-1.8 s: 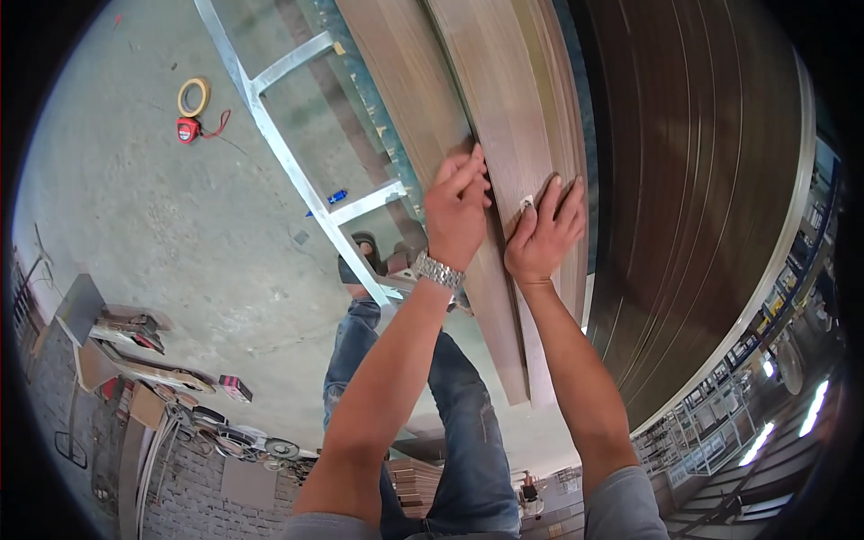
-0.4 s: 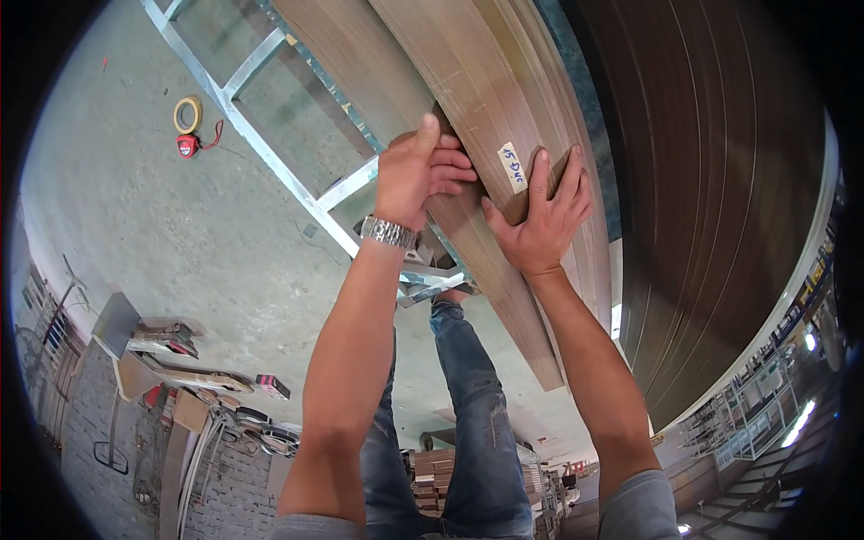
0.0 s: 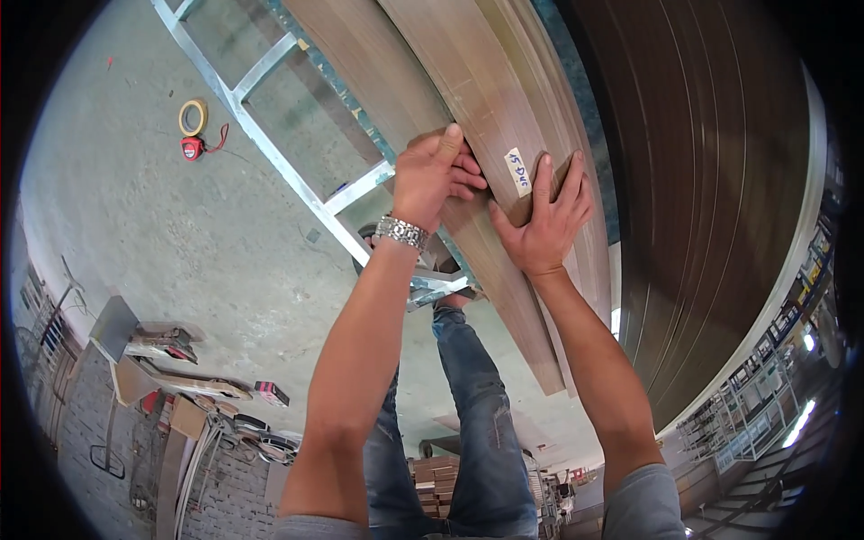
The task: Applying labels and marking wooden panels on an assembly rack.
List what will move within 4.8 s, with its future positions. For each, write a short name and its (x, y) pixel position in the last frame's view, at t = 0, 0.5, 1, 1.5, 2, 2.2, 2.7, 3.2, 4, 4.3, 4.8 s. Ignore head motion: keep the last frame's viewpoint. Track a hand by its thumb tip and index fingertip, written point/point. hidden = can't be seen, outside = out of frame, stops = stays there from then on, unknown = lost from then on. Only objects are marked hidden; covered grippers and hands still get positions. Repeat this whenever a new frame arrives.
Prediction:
long brown wooden panel bundle with tape label: (508, 167) (506, 168) (503, 175) (494, 170) (505, 167) (493, 165) (473, 220) (495, 238) (446, 149) (425, 122) (398, 73)
left hand: (455, 121)/(471, 153) (460, 163)/(470, 167) (488, 212)/(490, 187) (501, 265)/(509, 245) (488, 239)/(479, 233) (490, 169)/(483, 174) (438, 140)/(420, 145) (490, 213)/(443, 213) (371, 30)/(362, 60) outside/(314, 21) outside
right hand: (498, 203)/(546, 154) (501, 204)/(549, 152) (556, 262)/(601, 223) (565, 266)/(595, 224) (534, 298)/(586, 256) (536, 291)/(580, 251) (512, 368)/(543, 303) (517, 358)/(543, 330) (499, 266)/(508, 247) (499, 270)/(509, 250) (503, 285)/(516, 264)

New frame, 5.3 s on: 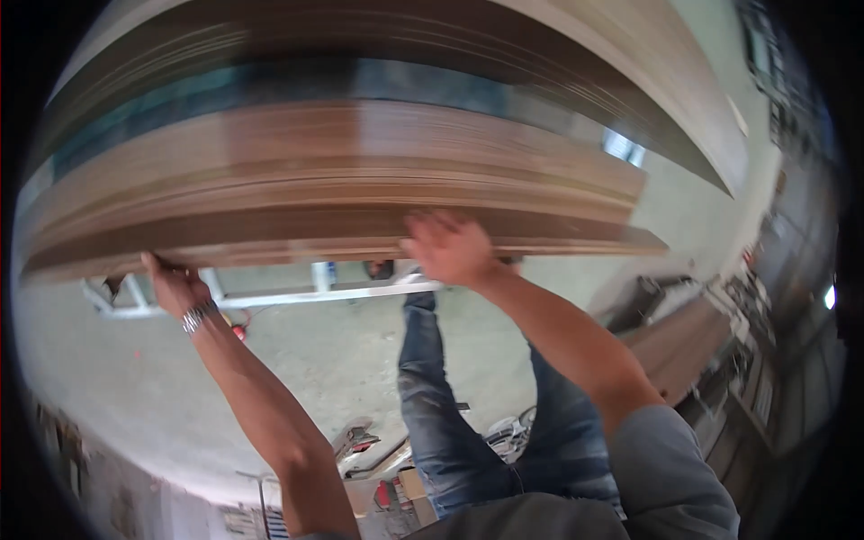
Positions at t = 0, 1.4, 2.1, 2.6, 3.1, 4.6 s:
long brown wooden panel bundle with tape label: (331, 229) (419, 231) (267, 231) (210, 236) (513, 228) (555, 228)
left hand: (139, 254)/(150, 245) (403, 236)/(405, 246) (187, 247)/(207, 244) (89, 255)/(100, 257) (175, 233)/(169, 238) (520, 230)/(502, 253)
right hand: (406, 245)/(413, 221) (480, 237)/(472, 224) (398, 226)/(397, 217) (414, 229)/(413, 215) (406, 242)/(407, 234) (547, 224)/(532, 238)

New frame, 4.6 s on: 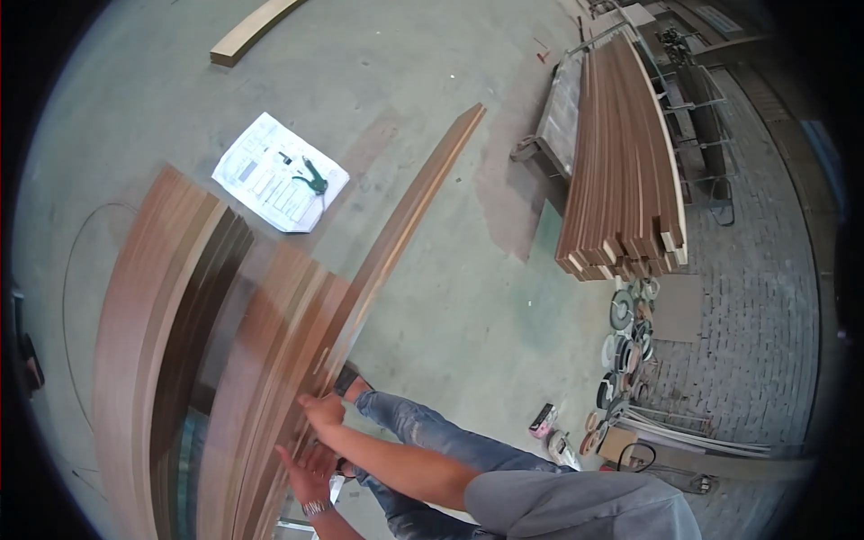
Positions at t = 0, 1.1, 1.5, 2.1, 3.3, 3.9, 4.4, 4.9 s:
long brown wooden panel bundle with tape label: (319, 367) (505, 402) (536, 387) (643, 300) (665, 258) (663, 287) (656, 254) (671, 249)
left hand: (283, 445)/(310, 446) (252, 527)/(222, 514) outside outside (601, 418)/(620, 397) (615, 424)/(605, 442) (622, 424)/(613, 439) (673, 352)/(663, 372)
right hand: (299, 397)/(318, 399) (523, 467)/(507, 459) (566, 451)/(552, 444) (664, 348)/(647, 351) (680, 280)/(668, 281) (672, 297)/(655, 298) (664, 265)/(652, 266) (663, 229)/(656, 222)

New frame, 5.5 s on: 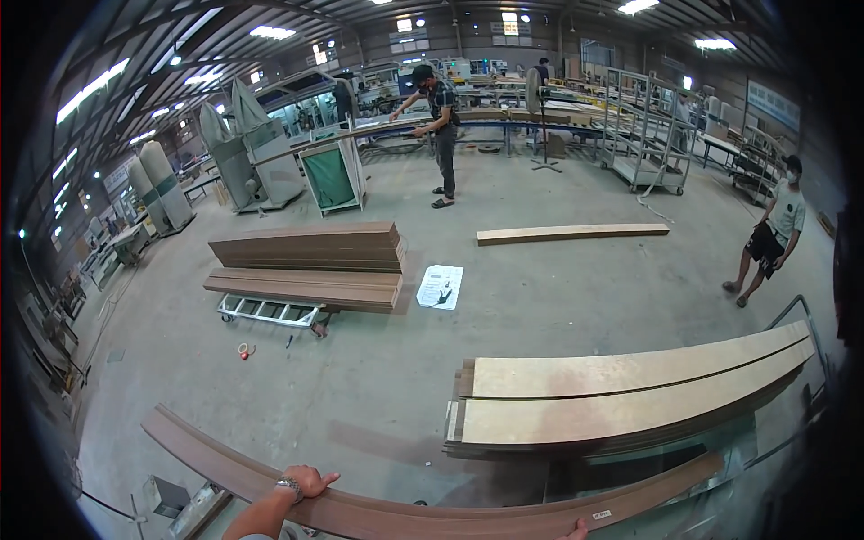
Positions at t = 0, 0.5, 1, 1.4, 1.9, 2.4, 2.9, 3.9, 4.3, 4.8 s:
long brown wooden panel bundle with tape label: (533, 521) (523, 520) (513, 521) (520, 519) (512, 523) (529, 507) (485, 508) (546, 502) (608, 496) (668, 474)
right hand: (568, 534)/(580, 519) (569, 521)/(564, 511) (562, 523)/(558, 516) (548, 523)/(557, 515) (547, 520)/(551, 517) (537, 515)/(528, 513) (521, 532)/(509, 526) (533, 518)/(517, 516) (577, 518)/(551, 524) (649, 495)/(628, 504)

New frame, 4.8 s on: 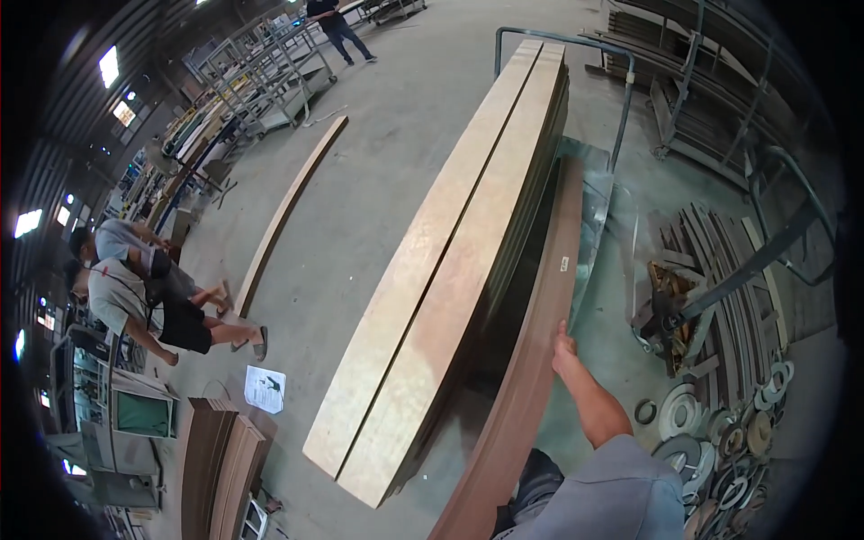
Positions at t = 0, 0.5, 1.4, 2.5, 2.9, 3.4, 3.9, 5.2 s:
long brown wooden panel bundle with tape label: (549, 297) (556, 242) (535, 345) (481, 389) hidden hidden hidden hidden
left hand: outside outside (471, 486)/(464, 490) outside outside outside outside outside
right hand: (561, 319)/(558, 337) (563, 274)/(559, 282) (512, 408)/(499, 414) (496, 464)/(503, 462) (431, 538)/(441, 534) (407, 529)/(415, 528) outside (281, 539)/outside

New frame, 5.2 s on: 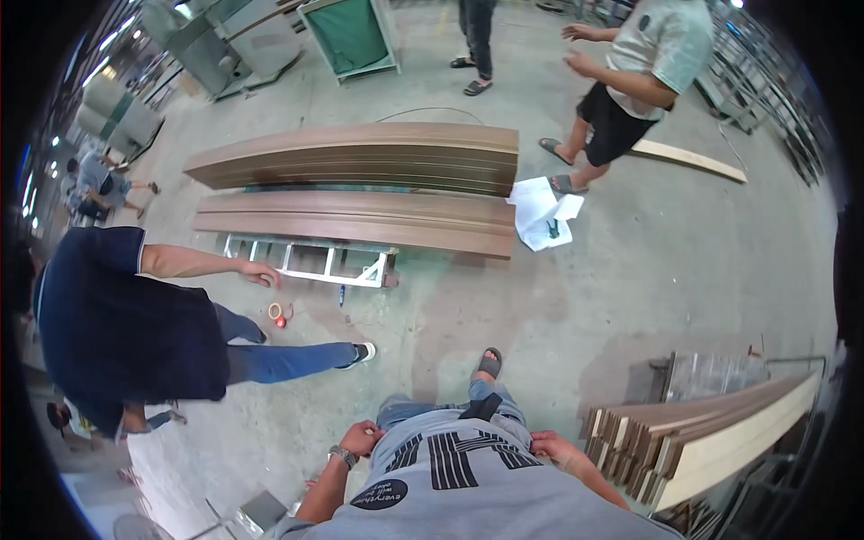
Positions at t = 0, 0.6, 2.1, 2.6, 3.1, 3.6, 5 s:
left hand: (384, 432)/(380, 438) (424, 331)/(424, 335) (491, 264)/(499, 275) (490, 272)/(483, 281) (494, 280)/(464, 286) (516, 298)/(483, 299) (516, 299)/(486, 301)
right hand: (531, 450)/(521, 447) (574, 376)/(568, 377) (618, 211)/(620, 222) (589, 232)/(590, 234) (608, 257)/(611, 259) (600, 259)/(601, 252) (600, 260)/(600, 254)

